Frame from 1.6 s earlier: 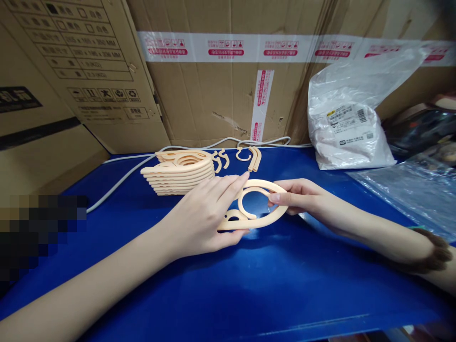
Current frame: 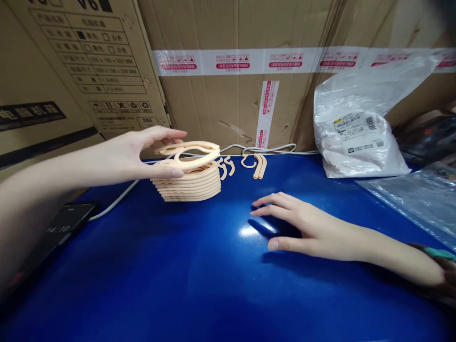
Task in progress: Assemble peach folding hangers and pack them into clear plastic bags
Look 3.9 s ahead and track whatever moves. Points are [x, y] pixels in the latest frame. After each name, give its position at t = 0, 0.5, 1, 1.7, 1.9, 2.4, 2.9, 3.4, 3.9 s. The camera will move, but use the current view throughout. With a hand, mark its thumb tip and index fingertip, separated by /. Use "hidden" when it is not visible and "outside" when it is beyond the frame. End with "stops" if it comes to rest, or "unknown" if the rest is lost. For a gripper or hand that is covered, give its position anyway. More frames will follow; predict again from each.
left hand: [183, 164]/[184, 135] [182, 168]/[185, 144] [185, 171]/[188, 147] [187, 173]/[187, 149] [187, 173]/[188, 149] [182, 177]/[187, 140] [248, 212]/[261, 193] [252, 245]/[264, 231] [253, 240]/[259, 235]
right hand: [271, 252]/[251, 219] [271, 258]/[250, 222] [271, 258]/[250, 222] [270, 255]/[251, 221] [269, 256]/[250, 222] [269, 256]/[251, 221] [270, 258]/[250, 222] [252, 188]/[243, 181] [236, 199]/[231, 183]

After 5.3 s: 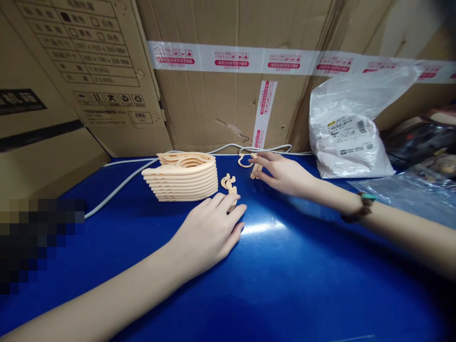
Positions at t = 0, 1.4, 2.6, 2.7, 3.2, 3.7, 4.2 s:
peach hanger hook: [244, 161] [243, 170] [272, 184] [273, 183] [269, 192] [266, 193] [263, 197]
peach curved hanger arm: [254, 168] [271, 202] [271, 202] [279, 223] [253, 244] [240, 222] [246, 221]
peach curved hanger arm: [259, 169] [257, 192] stops
left hand: [242, 220]/[246, 211] [236, 215]/[237, 203] [256, 234]/[258, 215] [257, 238]/[262, 220] [257, 232]/[254, 216] [233, 229]/[249, 215] [248, 227]/[249, 215]
right hand: [254, 173]/[248, 163] [249, 167]/[249, 168] [274, 192]/[277, 199] [275, 192]/[278, 199] [274, 204]/[267, 213] [269, 199]/[266, 209] [263, 207]/[265, 215]

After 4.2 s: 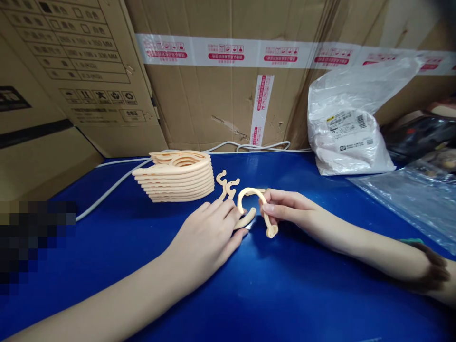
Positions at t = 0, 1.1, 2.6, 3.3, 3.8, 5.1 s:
peach hanger hook: [259, 197] [251, 189] [265, 180] [264, 181] stops
peach curved hanger arm: [242, 221] [226, 214] [233, 213] [236, 213] [237, 211] [238, 215]
left hand: [244, 228]/[245, 216] [245, 219]/[255, 217] [238, 217]/[240, 212] [241, 215]/[243, 209] [238, 217]/[242, 210] [240, 220]/[242, 214]
right hand: [259, 208]/[261, 216] [248, 201]/[248, 213] [258, 192]/[259, 186] [259, 192]/[257, 184] [260, 193]/[254, 180] [258, 197]/[252, 182]

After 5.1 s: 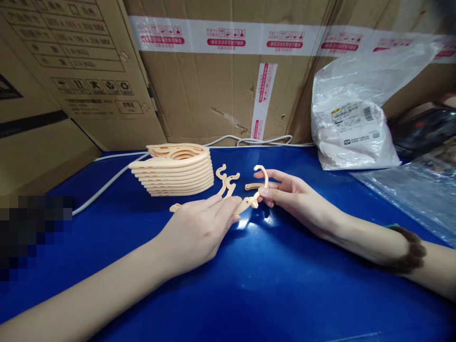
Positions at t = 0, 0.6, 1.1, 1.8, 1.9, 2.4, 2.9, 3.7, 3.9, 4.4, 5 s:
peach hanger hook: [264, 178] [265, 177] [270, 174] [268, 176] [268, 176] [267, 177] [267, 177] [269, 173] [266, 177] [239, 175] [237, 172]
peach curved hanger arm: [237, 209] [238, 209] [212, 208] [221, 216] [221, 216] [221, 217] [220, 217] [209, 213] [210, 220] [215, 213] [213, 223]
peach curved hanger arm: [256, 185] [256, 185] [256, 185] [256, 185] [256, 185] [256, 185] [256, 185] [256, 185] [256, 185] [269, 187] [258, 198]
left hand: [239, 214]/[241, 208] [240, 213]/[243, 206] [236, 212]/[238, 208] [246, 221]/[243, 221] [246, 221]/[244, 220] [247, 222]/[245, 221] [243, 222]/[243, 218] [240, 216]/[253, 201] [242, 217]/[251, 210] [244, 208]/[237, 206] [241, 199]/[238, 200]
right hand: [258, 191]/[253, 176] [258, 189]/[253, 175] [263, 186]/[256, 167] [262, 191]/[253, 165] [262, 191]/[252, 165] [263, 192]/[254, 160] [264, 191]/[256, 159] [261, 192]/[251, 166] [260, 203]/[246, 175] [264, 190]/[260, 184] [261, 201]/[260, 206]

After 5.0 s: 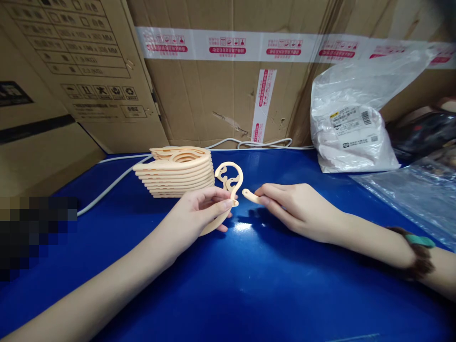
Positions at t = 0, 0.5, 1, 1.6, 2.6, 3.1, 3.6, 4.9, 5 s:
peach hanger hook: [237, 175] [241, 177] [242, 177] [244, 181] [246, 182] [247, 181] [248, 186] stops
peach curved hanger arm: [214, 224] [215, 229] [215, 230] [217, 233] [219, 230] [219, 232] [221, 225] [217, 225] [217, 225]
peach curved hanger arm: [258, 199] [258, 211] [260, 208] [258, 214] [254, 220] [255, 221] [260, 222] [260, 188] [259, 188]
left hand: [241, 201]/[238, 202] [245, 206]/[242, 206] [244, 200]/[244, 205] [249, 207]/[247, 210] [247, 212]/[240, 218] [246, 212]/[241, 218] [249, 220]/[244, 219] [252, 224]/[249, 219] [254, 224]/[249, 222]
right hand: [261, 202]/[259, 208] [254, 216]/[261, 214] [259, 215]/[265, 213] [254, 218]/[261, 217] [256, 225]/[263, 227] [255, 225]/[260, 227] [254, 229]/[257, 225] [256, 218]/[251, 209] [256, 218]/[251, 210]

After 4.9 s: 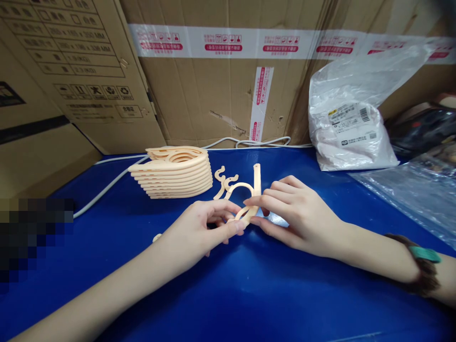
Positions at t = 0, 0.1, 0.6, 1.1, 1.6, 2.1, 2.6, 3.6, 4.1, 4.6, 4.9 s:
peach hanger hook: [244, 187] [244, 187] [258, 177] [259, 183] [261, 182] [259, 184] [259, 187] [267, 176] [264, 184] [264, 178] [264, 180]
peach curved hanger arm: [214, 226] [214, 226] [241, 223] [253, 216] [255, 216] [257, 215] [260, 215] [252, 217] [252, 218] [250, 214] [249, 214]
peach curved hanger arm: [257, 187] [256, 187] [264, 174] [262, 179] [263, 178] [262, 180] [261, 182] [272, 173] [267, 179] [268, 172] [267, 174]
small peach hanger clip: [229, 185] [229, 185] [229, 185] [229, 185] [228, 192] [228, 197] [225, 208] [220, 200] [216, 190] [225, 195] [228, 194]
left hand: [249, 224]/[246, 219] [251, 224]/[247, 222] [244, 224]/[236, 220] [235, 217]/[228, 217] [234, 213]/[231, 208] [228, 209]/[234, 195] [230, 217]/[234, 206] [205, 210]/[230, 193] [208, 190]/[220, 183] [234, 199]/[232, 202] [233, 196]/[235, 201]
right hand: [253, 218]/[248, 209] [253, 219]/[248, 210] [263, 192]/[270, 195] [273, 192]/[275, 196] [273, 189]/[273, 191] [273, 187]/[271, 188] [273, 184]/[273, 185] [255, 225]/[260, 225] [256, 222]/[258, 220] [255, 218]/[249, 211] [255, 219]/[249, 212]

